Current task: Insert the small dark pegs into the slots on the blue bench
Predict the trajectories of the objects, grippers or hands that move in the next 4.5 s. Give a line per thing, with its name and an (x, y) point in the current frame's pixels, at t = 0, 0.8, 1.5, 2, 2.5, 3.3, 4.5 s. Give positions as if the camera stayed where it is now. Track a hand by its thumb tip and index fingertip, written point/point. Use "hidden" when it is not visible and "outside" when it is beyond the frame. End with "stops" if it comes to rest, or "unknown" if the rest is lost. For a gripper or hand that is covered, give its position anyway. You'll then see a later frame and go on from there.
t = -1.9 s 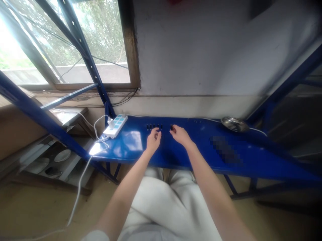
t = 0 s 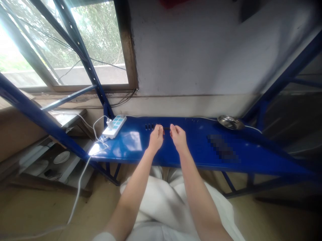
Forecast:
small dark peg: (167, 129) (166, 128) (170, 125) (162, 126) (163, 127) (176, 125) (174, 125)
left hand: (163, 128)/(164, 132) (162, 125)/(161, 134) (159, 125)/(160, 128) (161, 126)/(162, 127) (161, 127)/(162, 128) (157, 136)/(158, 136) (156, 137)/(158, 138)
right hand: (171, 125)/(172, 134) (171, 126)/(172, 133) (174, 125)/(173, 126) (164, 129)/(164, 131) (162, 130)/(162, 130) (175, 126)/(175, 127) (177, 127)/(177, 126)

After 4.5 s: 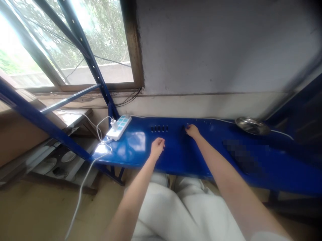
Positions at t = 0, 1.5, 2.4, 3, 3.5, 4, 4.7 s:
small dark peg: (167, 128) (170, 130) (174, 135) (176, 137) (174, 138) (172, 134) (175, 134)
left hand: (163, 142)/(165, 142) (162, 140)/(164, 141) (172, 132)/(171, 129) (171, 133)/(169, 134) (169, 133)/(168, 133) (172, 133)/(170, 133) (171, 132)/(175, 131)
right hand: (186, 130)/(187, 128) (168, 132)/(168, 132) (188, 125)/(178, 133) (183, 132)/(181, 142) (178, 140)/(177, 139) (175, 136)/(175, 135) (172, 137)/(174, 138)

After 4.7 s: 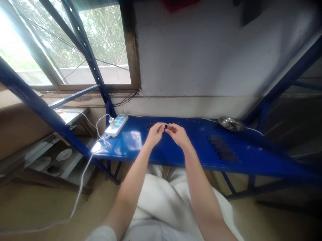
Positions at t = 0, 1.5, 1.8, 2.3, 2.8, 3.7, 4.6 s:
small dark peg: (167, 127) (176, 127) stops
left hand: (163, 126)/(167, 125) (156, 137)/(158, 138) stops
right hand: (165, 129)/(167, 131) (175, 128)/(175, 129) (174, 128)/(175, 129) (175, 128)/(175, 128) (175, 129)/(176, 129) (177, 130)/(178, 129) (160, 132)/(160, 128)

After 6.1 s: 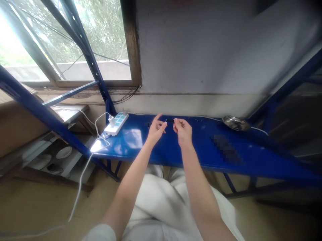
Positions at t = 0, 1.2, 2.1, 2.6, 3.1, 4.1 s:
small dark peg: (175, 123) (168, 128) (167, 127) (164, 126) (167, 124) (179, 126)
left hand: (166, 123)/(161, 114) (163, 127)/(164, 132) (165, 128)/(165, 132) (162, 126)/(163, 127) (166, 124)/(168, 123) (155, 134)/(156, 132)
right hand: (174, 118)/(175, 122) (171, 124)/(171, 131) (172, 126)/(171, 128) (165, 128)/(164, 131) (168, 127)/(165, 128) (177, 127)/(178, 128)

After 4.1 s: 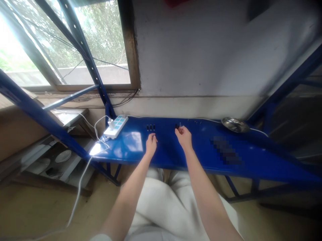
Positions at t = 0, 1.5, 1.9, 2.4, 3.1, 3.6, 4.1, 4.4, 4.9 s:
left hand: (155, 136)/(156, 134) (154, 139)/(155, 137) (154, 140)/(155, 137) (154, 139)/(155, 137) (154, 140)/(155, 137) (155, 139)/(155, 139) (156, 131)/(155, 128) (157, 132)/(153, 123) (157, 131)/(154, 123)
right hand: (175, 129)/(177, 130) (176, 131)/(176, 132) (176, 131)/(176, 132) (180, 133)/(180, 132) (179, 134)/(180, 133) (181, 135)/(181, 132) (179, 136)/(178, 134) stops

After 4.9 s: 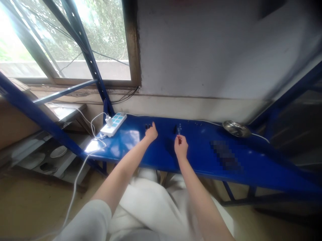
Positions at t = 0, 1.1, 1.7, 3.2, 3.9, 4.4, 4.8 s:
small dark peg: (153, 126) (164, 131) (161, 132) (163, 128) (177, 134) stops
left hand: (155, 131)/(153, 123) (161, 130)/(162, 129) (158, 129)/(159, 130) unknown
right hand: (177, 137)/(176, 136) (170, 125)/(168, 135) (167, 125)/(166, 136) (161, 131)/(164, 133) (175, 135)/(177, 138) stops

